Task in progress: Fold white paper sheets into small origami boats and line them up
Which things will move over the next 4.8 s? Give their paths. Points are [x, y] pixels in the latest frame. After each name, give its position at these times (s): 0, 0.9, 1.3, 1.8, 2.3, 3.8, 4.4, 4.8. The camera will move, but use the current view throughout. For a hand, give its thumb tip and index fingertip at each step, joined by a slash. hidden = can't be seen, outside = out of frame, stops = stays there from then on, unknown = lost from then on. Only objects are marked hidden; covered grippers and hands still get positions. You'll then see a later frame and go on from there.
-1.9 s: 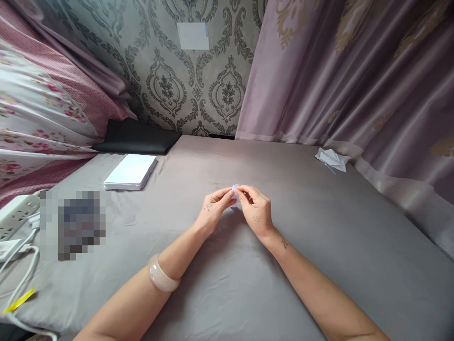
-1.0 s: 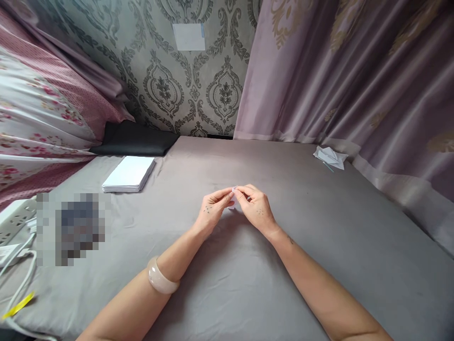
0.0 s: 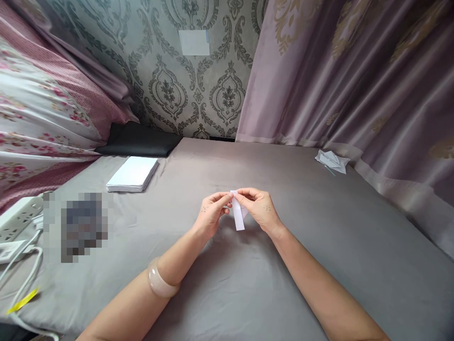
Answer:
folded white origami paper: [238, 210] [231, 215] [235, 213] [235, 216] [242, 205] [229, 190] [235, 195] [235, 196]
left hand: [233, 195]/[235, 197] [228, 194]/[226, 201] [233, 194]/[232, 201] [236, 198]/[233, 203] [233, 203]/[243, 196] [226, 187]/[228, 188] [233, 193]/[238, 189] [234, 194]/[238, 189]
right hand: [235, 194]/[233, 194] [231, 205]/[225, 203] [237, 193]/[232, 199] [233, 198]/[233, 206] [237, 198]/[241, 200] [239, 193]/[240, 188] [241, 193]/[235, 189] [238, 195]/[234, 193]

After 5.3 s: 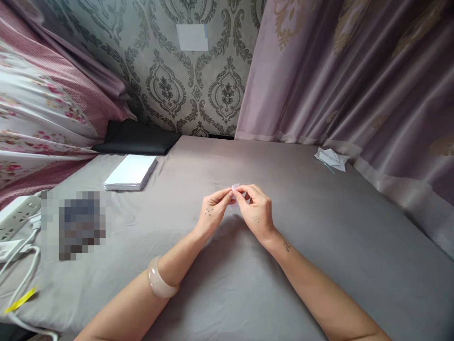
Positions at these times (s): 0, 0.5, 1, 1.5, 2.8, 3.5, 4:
folded white origami paper: [236, 195] [235, 197] [234, 201] [233, 200] [237, 207] [229, 212] [234, 211]
left hand: [236, 193]/[239, 188] [235, 194]/[240, 189] [235, 193]/[239, 188] [233, 192]/[236, 192] [232, 192]/[233, 193] [230, 194]/[228, 200] [233, 192]/[232, 198]
right hand: [238, 191]/[234, 193] [238, 191]/[233, 192] [238, 193]/[232, 194] [237, 195]/[231, 196] [234, 192]/[233, 195] [234, 199]/[228, 204] [234, 194]/[231, 199]

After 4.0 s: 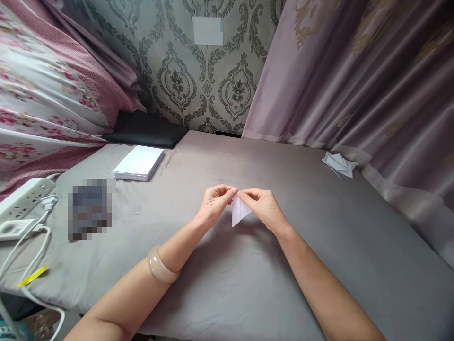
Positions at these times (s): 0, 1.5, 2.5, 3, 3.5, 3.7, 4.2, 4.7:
folded white origami paper: [239, 208] [244, 203] [242, 202] [245, 197] [240, 198] stops
left hand: [240, 189]/[238, 195] [244, 196]/[244, 187] [242, 195]/[237, 199] [241, 193]/[239, 196] [239, 192]/[237, 196] [240, 194]/[238, 201] [241, 196]/[239, 199] [242, 199]/[237, 199]
right hand: [240, 191]/[236, 196] [246, 188]/[242, 191] [242, 187]/[241, 190] [244, 190]/[240, 195] [247, 193]/[244, 201] [247, 191]/[244, 200] [248, 194]/[246, 201] [243, 194]/[243, 200]

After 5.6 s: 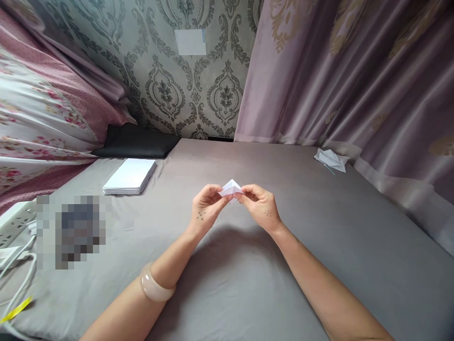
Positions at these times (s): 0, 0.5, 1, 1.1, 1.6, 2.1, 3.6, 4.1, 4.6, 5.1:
folded white origami paper: [231, 189] [231, 190] [237, 199] [236, 197] [236, 202] [235, 199] [223, 198] [231, 203] [235, 219] [237, 211]
left hand: [231, 198]/[224, 194] [222, 188]/[225, 187] [236, 204]/[236, 203] [233, 198]/[234, 205] [242, 209]/[246, 210] [240, 206]/[243, 205] [228, 194]/[229, 194] [231, 201]/[239, 204] [236, 234]/[233, 226] [233, 223]/[234, 202]
right hand: [235, 196]/[238, 195] [238, 189]/[238, 190] [239, 190]/[241, 194] [241, 189]/[240, 195] [238, 191]/[233, 197] [241, 189]/[245, 201] [234, 198]/[229, 194] [239, 204]/[232, 191] [239, 226]/[239, 230] [237, 215]/[238, 221]

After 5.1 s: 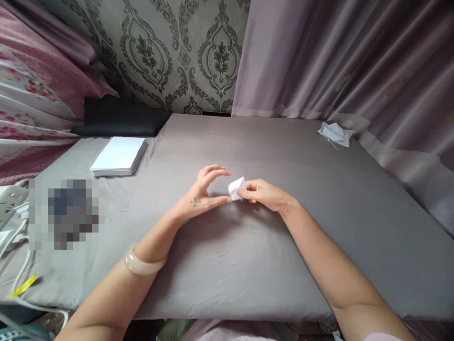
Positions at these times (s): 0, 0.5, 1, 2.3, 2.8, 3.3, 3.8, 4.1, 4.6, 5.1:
folded white origami paper: [237, 189] [232, 195] [232, 199] [223, 191] [225, 192] [226, 194] [226, 195] [225, 195] [221, 185] [218, 191]
left hand: [233, 201]/[234, 180] [237, 203]/[242, 195] [231, 193]/[232, 193] [224, 187]/[224, 190] [224, 188]/[226, 189] [226, 190]/[227, 192] [230, 197]/[229, 199] [230, 201]/[229, 200] [227, 189]/[222, 189] [226, 186]/[224, 191]
right hand: [237, 193]/[238, 199] [235, 187]/[236, 198] [234, 181]/[232, 194] [234, 186]/[228, 191] [235, 196]/[227, 197] [230, 191]/[229, 198] [229, 192]/[233, 198] [228, 192]/[232, 198] [222, 190]/[222, 198] [218, 201]/[221, 206]

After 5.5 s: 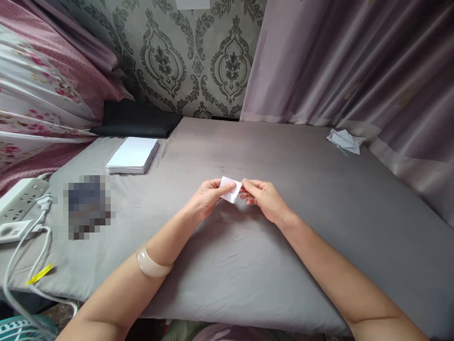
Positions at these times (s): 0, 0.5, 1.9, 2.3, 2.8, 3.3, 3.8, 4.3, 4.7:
folded white origami paper: [231, 189] [235, 186] [244, 188] stops
left hand: [238, 184]/[238, 189] [242, 188]/[241, 193] [235, 193]/[239, 188] [240, 193]/[242, 193] [237, 189]/[239, 193] [236, 186]/[235, 190] [237, 185]/[234, 191] [237, 185]/[233, 189] [238, 189]/[248, 189]
right hand: [240, 184]/[236, 192] [244, 179]/[244, 188] [242, 184]/[241, 184] [255, 192]/[242, 191] [252, 191]/[245, 193] [254, 188]/[251, 191] [253, 187]/[253, 191] [253, 187]/[254, 192] [253, 185]/[255, 188]

